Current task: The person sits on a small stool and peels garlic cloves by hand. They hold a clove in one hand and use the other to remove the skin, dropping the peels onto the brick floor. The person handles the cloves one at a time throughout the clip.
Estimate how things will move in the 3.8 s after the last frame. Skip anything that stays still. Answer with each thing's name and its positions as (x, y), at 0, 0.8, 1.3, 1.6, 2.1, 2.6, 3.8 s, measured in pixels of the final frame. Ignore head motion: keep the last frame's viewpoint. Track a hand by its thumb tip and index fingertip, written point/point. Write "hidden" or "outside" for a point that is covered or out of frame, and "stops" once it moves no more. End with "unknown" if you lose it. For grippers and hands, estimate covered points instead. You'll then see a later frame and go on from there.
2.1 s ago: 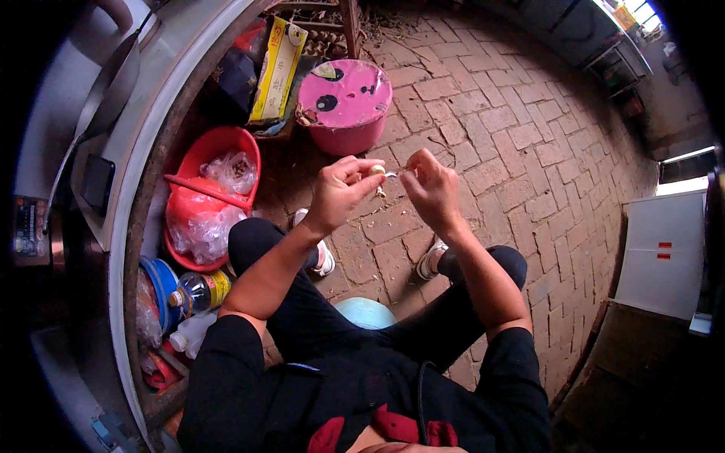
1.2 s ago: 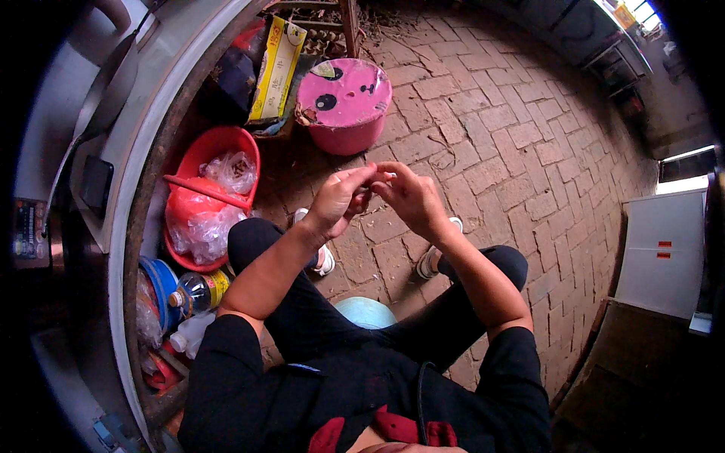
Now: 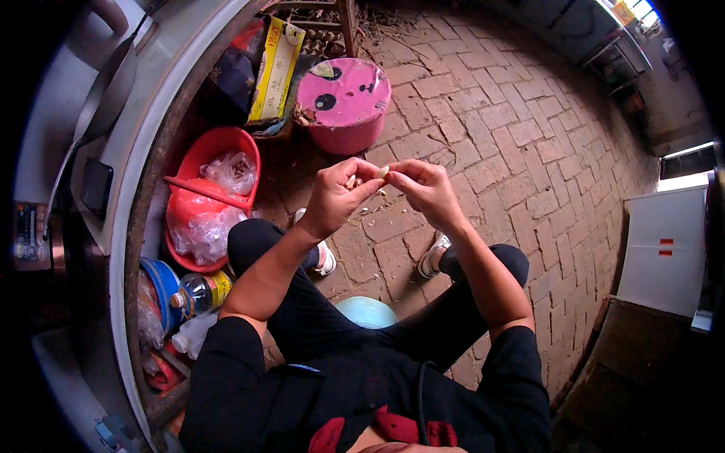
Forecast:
left hand: (379, 183)/(380, 174) (382, 186)/(379, 180) (382, 183)/(381, 174) (383, 184)/(382, 181) (377, 176)/(392, 183) (376, 174)/(388, 182) (347, 154)/(376, 166)
right hand: (391, 173)/(386, 172) (393, 174)/(388, 176) (391, 173)/(386, 172) (396, 175)/(395, 176) (404, 165)/(402, 170) (401, 161)/(406, 173) (365, 201)/(359, 180)

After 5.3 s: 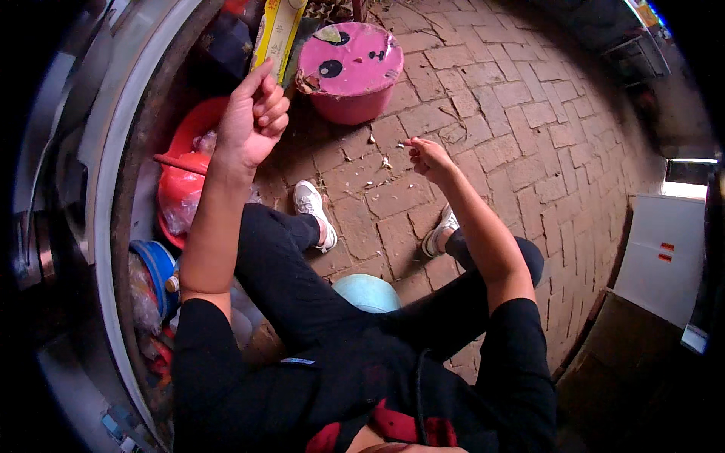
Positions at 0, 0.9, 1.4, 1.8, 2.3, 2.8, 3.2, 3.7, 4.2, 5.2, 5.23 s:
white-skinned garlic clove: (372, 138) (369, 139) (346, 117) (351, 120) (364, 128) (375, 138) (383, 142) (384, 142) (385, 147) (375, 140) (374, 138)
left hand: (268, 67)/(262, 97) (246, 111)/(254, 140) (316, 134)/(317, 136) (344, 122)/(351, 132) (356, 124)/(367, 133) (364, 129)/(375, 141) (374, 132)/(384, 148) (374, 139)/(384, 147) (374, 142)/(385, 153) (368, 135)/(377, 143) (366, 133)/(375, 141)
right hand: (413, 143)/(404, 143) (369, 147)/(371, 148) (343, 124)/(353, 124) (354, 139)/(365, 126) (386, 138)/(380, 127) (391, 149)/(388, 146) (400, 146)/(400, 142) (397, 150)/(400, 147) (407, 136)/(409, 128) (393, 146)/(394, 140) (394, 147)/(394, 139)

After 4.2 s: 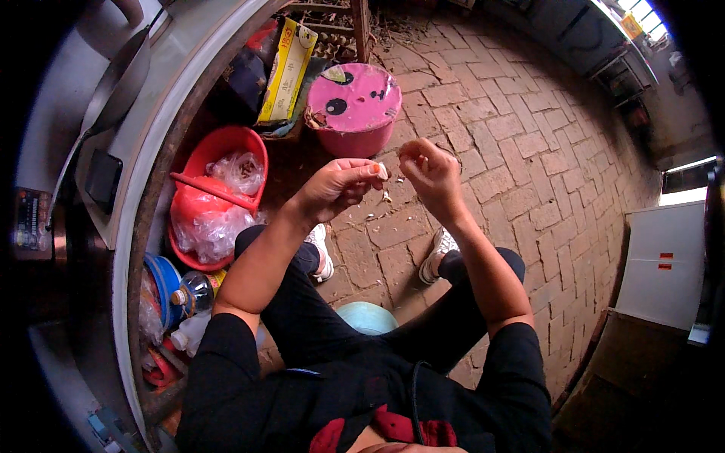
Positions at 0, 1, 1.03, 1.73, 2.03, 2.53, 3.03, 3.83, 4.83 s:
right hand: (401, 162)/(403, 155) (390, 170)/(390, 165) (390, 171)/(390, 164) (388, 172)/(396, 170) (395, 162)/(398, 158) (384, 180)/(389, 175) (398, 164)/(403, 159) (381, 177)/(388, 173) (390, 168)/(384, 159)

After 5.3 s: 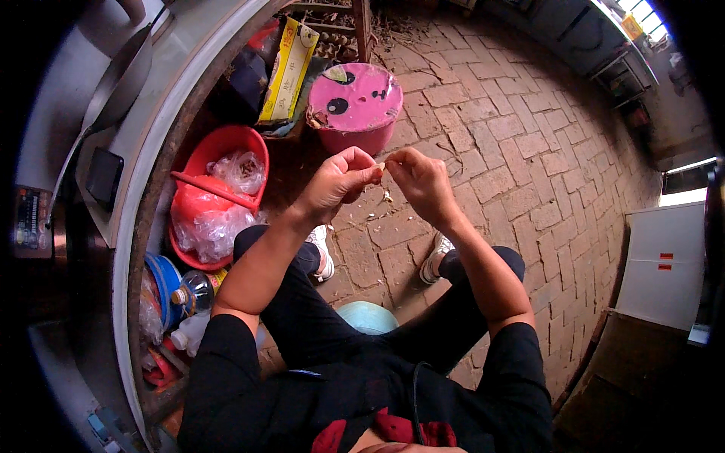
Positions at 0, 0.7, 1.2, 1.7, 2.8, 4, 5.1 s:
right hand: (391, 165)/(393, 164) (395, 159)/(395, 156) (387, 174)/(393, 173) (387, 173)/(396, 177) (382, 172)/(380, 172) (388, 176)/(390, 175) (391, 165)/(387, 165)

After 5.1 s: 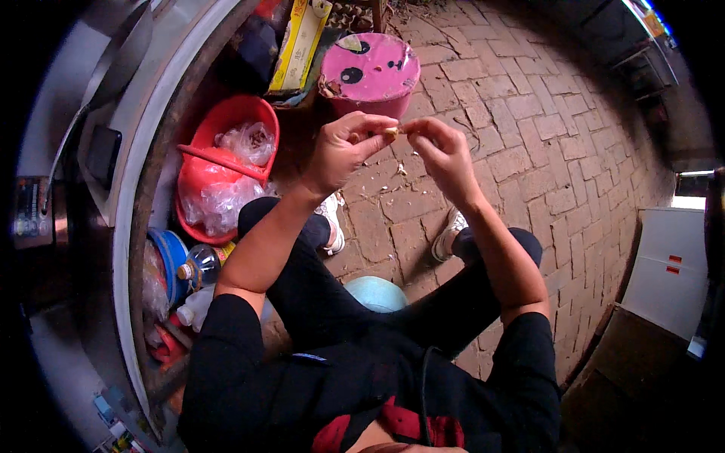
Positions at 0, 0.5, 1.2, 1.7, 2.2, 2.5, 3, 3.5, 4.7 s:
left hand: (388, 139)/(392, 124) (391, 138)/(397, 127) (386, 128)/(389, 121) (391, 136)/(396, 127) (389, 143)/(396, 134) (383, 133)/(388, 124) (387, 132)/(394, 128) (372, 124)/(380, 118) (387, 136)/(391, 131)
right hand: (409, 136)/(405, 136) (402, 143)/(407, 134) (403, 141)/(406, 134) (404, 142)/(415, 138) (424, 130)/(436, 124) (404, 139)/(413, 123) (395, 147)/(400, 132) (400, 141)/(401, 135) (403, 148)/(405, 153)

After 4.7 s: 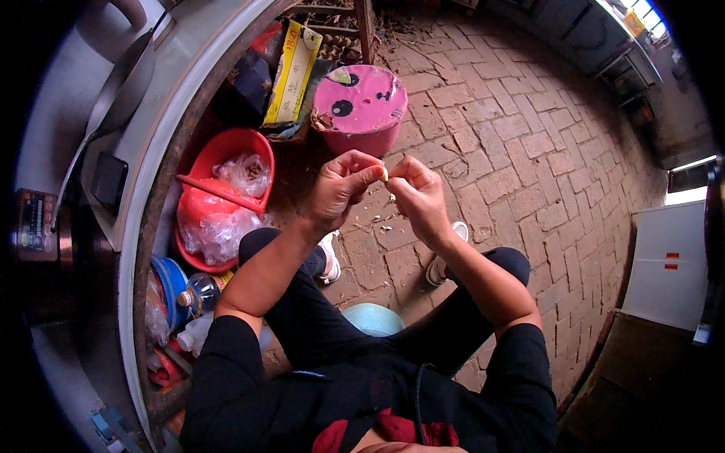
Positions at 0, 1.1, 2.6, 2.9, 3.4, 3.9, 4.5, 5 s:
right hand: (390, 180)/(391, 184) (403, 164)/(400, 161) (405, 164)/(405, 162) (389, 173)/(383, 182) (393, 171)/(385, 177) stops

